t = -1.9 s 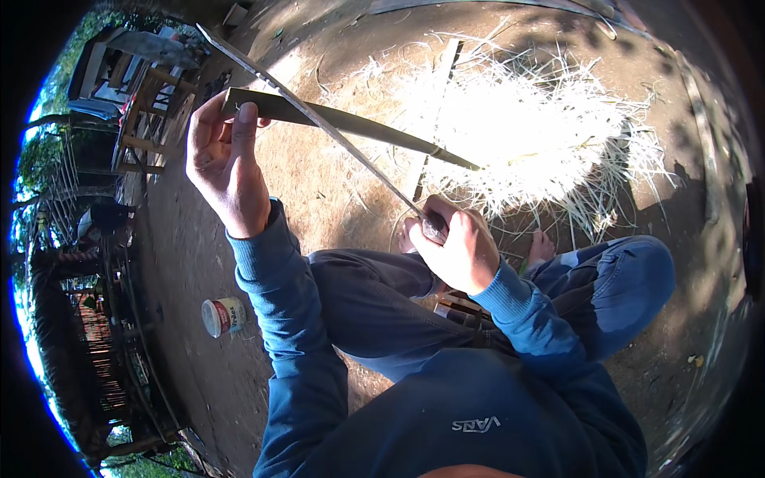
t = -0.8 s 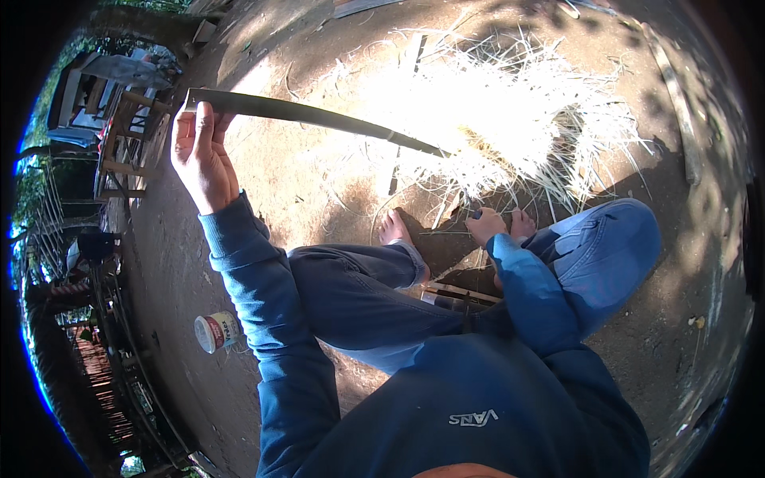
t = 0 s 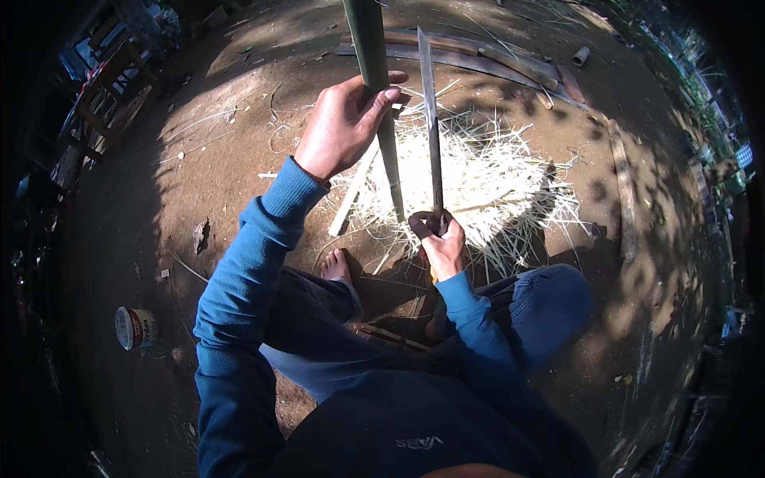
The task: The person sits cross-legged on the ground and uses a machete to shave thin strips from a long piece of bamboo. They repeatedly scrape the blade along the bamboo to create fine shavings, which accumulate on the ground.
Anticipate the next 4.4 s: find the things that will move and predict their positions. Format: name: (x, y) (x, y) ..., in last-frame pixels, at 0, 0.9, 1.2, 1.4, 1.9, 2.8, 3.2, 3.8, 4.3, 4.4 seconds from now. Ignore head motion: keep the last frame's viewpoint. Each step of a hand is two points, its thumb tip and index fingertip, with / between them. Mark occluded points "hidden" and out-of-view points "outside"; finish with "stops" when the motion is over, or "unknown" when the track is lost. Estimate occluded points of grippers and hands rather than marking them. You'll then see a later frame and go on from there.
machete: (434, 149) (474, 153) (496, 156) (508, 153) (489, 156) (462, 144) (457, 142) (460, 143) (463, 137) (463, 135)
long green bamboo strip: (377, 84) (430, 137) (454, 140) (465, 150) (418, 112) (408, 97) (407, 108) stops
left hand: (394, 92)/(400, 80) (397, 172)/(407, 163) (404, 232)/(408, 231) (402, 220)/(406, 228) (383, 170)/(390, 181) (386, 144)/(376, 147) (385, 148)/(375, 154) (387, 151)/(381, 160) stops
right hand: (412, 221)/(420, 217) (449, 197)/(425, 195) (462, 191)/(440, 191) (479, 191)/(458, 182) (448, 197)/(443, 202) (466, 214)/(449, 201) (454, 210)/(439, 211) (454, 211)/(441, 211) stops

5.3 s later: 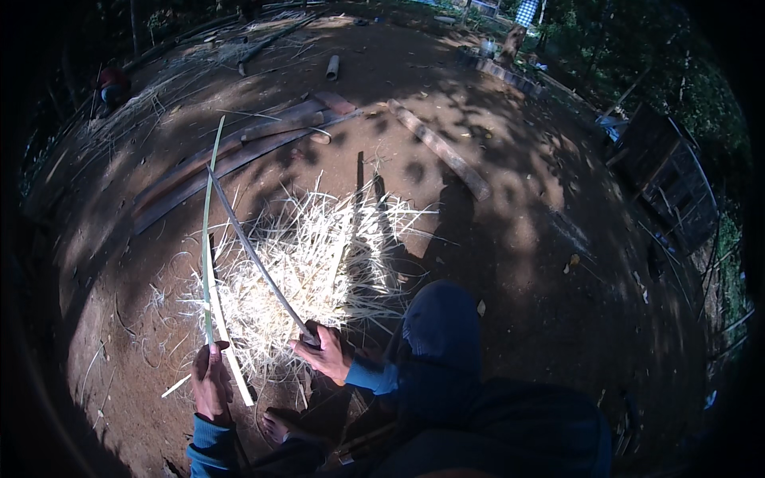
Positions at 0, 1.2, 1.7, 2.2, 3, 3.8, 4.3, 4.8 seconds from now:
machete: (261, 266) (235, 323) (233, 343) (256, 372) (256, 424) (252, 424) (258, 393) (259, 393)
long green bamboo strip: (206, 289) (231, 307) (223, 327) (259, 390) (250, 426) (229, 450) (228, 439) (224, 439)
left hand: (211, 344)/(224, 349) (228, 350)/(250, 361) (224, 365)/(244, 375) (265, 400)/(274, 397) outside outside outside outside
right hand: (300, 343)/(298, 337) (307, 373)/(301, 349) (299, 373)/(296, 354) (310, 386)/(306, 370) (314, 422)/(316, 408) (312, 413)/(315, 405) (311, 401)/(317, 394) (311, 394)/(322, 390)

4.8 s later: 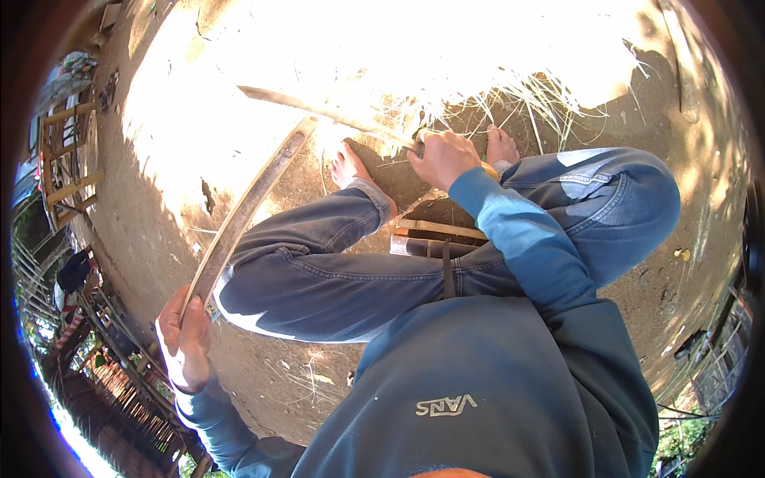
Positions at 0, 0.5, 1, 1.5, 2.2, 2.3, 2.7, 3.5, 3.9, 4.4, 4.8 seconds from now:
machete: (347, 121) (398, 104) (399, 105) (401, 106) (401, 108) (392, 116) (400, 114) (296, 145) (323, 124) (305, 133) (298, 138)
long green bamboo strip: (265, 179) (265, 177) (260, 170) (247, 175) (240, 174) (237, 172) (243, 165) (230, 150) (233, 144) (227, 153) (226, 155)
left hand: (194, 299)/(200, 289) (188, 296)/(189, 280) (181, 291)/(183, 274) (158, 304)/(168, 295) (151, 297)/(158, 286) (148, 296)/(156, 285) (149, 293)/(157, 282) (131, 266)/(133, 254) (127, 264)/(130, 251) (127, 269)/(128, 254) (130, 270)/(130, 255)
right hand: (415, 149)/(430, 150) (431, 128)/(445, 134) (441, 120)/(453, 124) (422, 131)/(432, 135) (420, 135)/(429, 137) (418, 136)/(427, 138) (425, 135)/(434, 137) (370, 167)/(384, 153) (387, 159)/(397, 148) (369, 170)/(380, 155) (377, 167)/(382, 154)

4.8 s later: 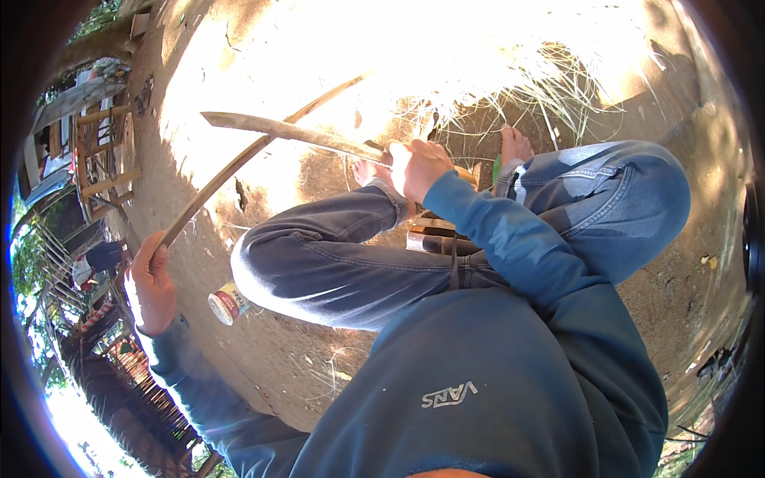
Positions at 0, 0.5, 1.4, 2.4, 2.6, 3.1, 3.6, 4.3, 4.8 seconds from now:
machete: (317, 139) (413, 117) (440, 116) (340, 98) (374, 87) (429, 116) hidden hidden hidden
long green bamboo strip: (251, 152) (251, 153) (266, 132) (326, 77) (333, 75) (278, 79) (271, 46) (278, 44) (276, 30)
left hand: (160, 245)/(162, 233) (161, 243)/(164, 233) (160, 237)/(161, 240) (146, 202)/(144, 194) (144, 200)/(144, 196) (115, 163)/(120, 163) (110, 93)/(99, 78) (125, 83)/(112, 65) (99, 76)/(104, 61)
right hand: (389, 165)/(396, 153) (427, 136)/(439, 137) (453, 128)/(465, 137) (396, 138)/(409, 135) (415, 132)/(426, 128) (449, 131)/(457, 134) (447, 134)/(458, 129) (446, 136)/(458, 132) (448, 137)/(458, 135)

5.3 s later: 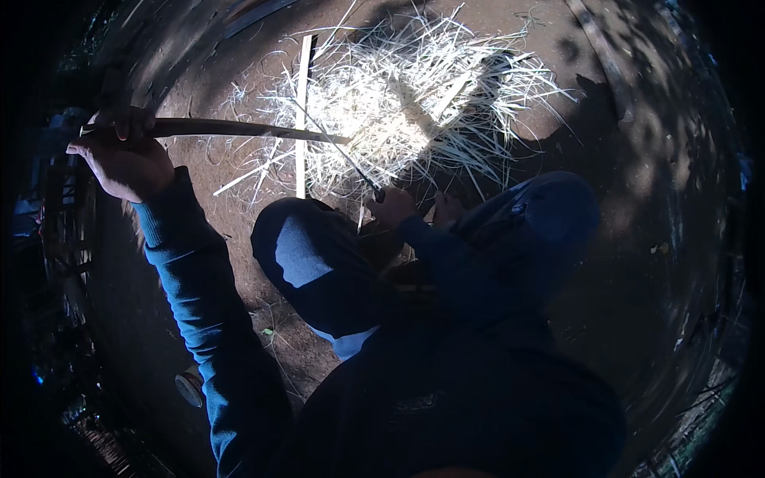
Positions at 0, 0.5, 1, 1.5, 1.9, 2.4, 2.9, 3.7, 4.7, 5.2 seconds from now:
machete: (347, 157) (293, 155) (364, 180) (387, 189) (260, 187) (301, 187) (290, 188) (272, 191) (329, 192) (302, 191)
long green bamboo strip: (233, 128) (232, 140) (225, 145) (217, 162) (223, 177) stops
left hand: (76, 151)/(119, 114) (65, 204)/(108, 154) (67, 199)/(108, 155) (40, 231)/(68, 200) (72, 221)/(103, 194) (76, 221)/(104, 210) (73, 226)/(103, 208) stops
right hand: (369, 200)/(385, 202) (343, 203)/(353, 206) (371, 197)/(380, 198) (391, 202)/(402, 205) (317, 221)/(327, 220) (345, 220)/(351, 217) (341, 222)/(349, 223) (335, 225)/(343, 224) (357, 221)/(365, 222) (356, 224)/(365, 223)

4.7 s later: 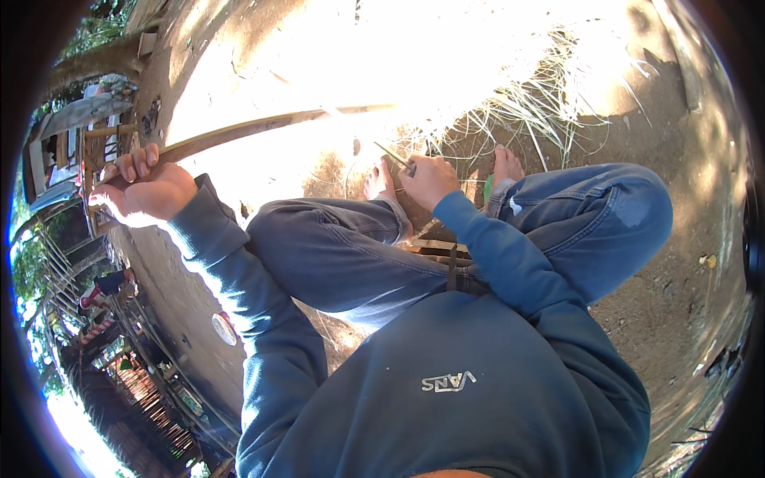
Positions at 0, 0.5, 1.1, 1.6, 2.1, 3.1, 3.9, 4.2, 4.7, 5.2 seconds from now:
machete: (371, 139) (341, 137) (396, 142) (443, 171) (383, 147) (440, 170) (336, 137) (337, 136) (323, 146) (337, 139)
long green bamboo strip: (247, 128) (250, 130) (256, 128) (264, 125) (258, 133) (258, 132) (231, 135) (232, 131) (225, 136) (232, 131)
left hand: (88, 202)/(115, 173) (91, 202)/(116, 177) (89, 201)/(114, 177) (91, 192)/(117, 172) (94, 208)/(118, 184) (95, 212)/(116, 185) (93, 207)/(113, 185) (92, 201)/(113, 176) (89, 230)/(106, 165) (89, 222)/(106, 164)
right hand: (399, 172)/(409, 173) (398, 175)/(408, 173) (422, 172)/(431, 172) (444, 176)/(454, 176) (406, 175)/(413, 175) (440, 182)/(451, 181) (388, 183)/(396, 181) (393, 180)/(402, 179) (380, 182)/(390, 181) (391, 178)/(399, 175)

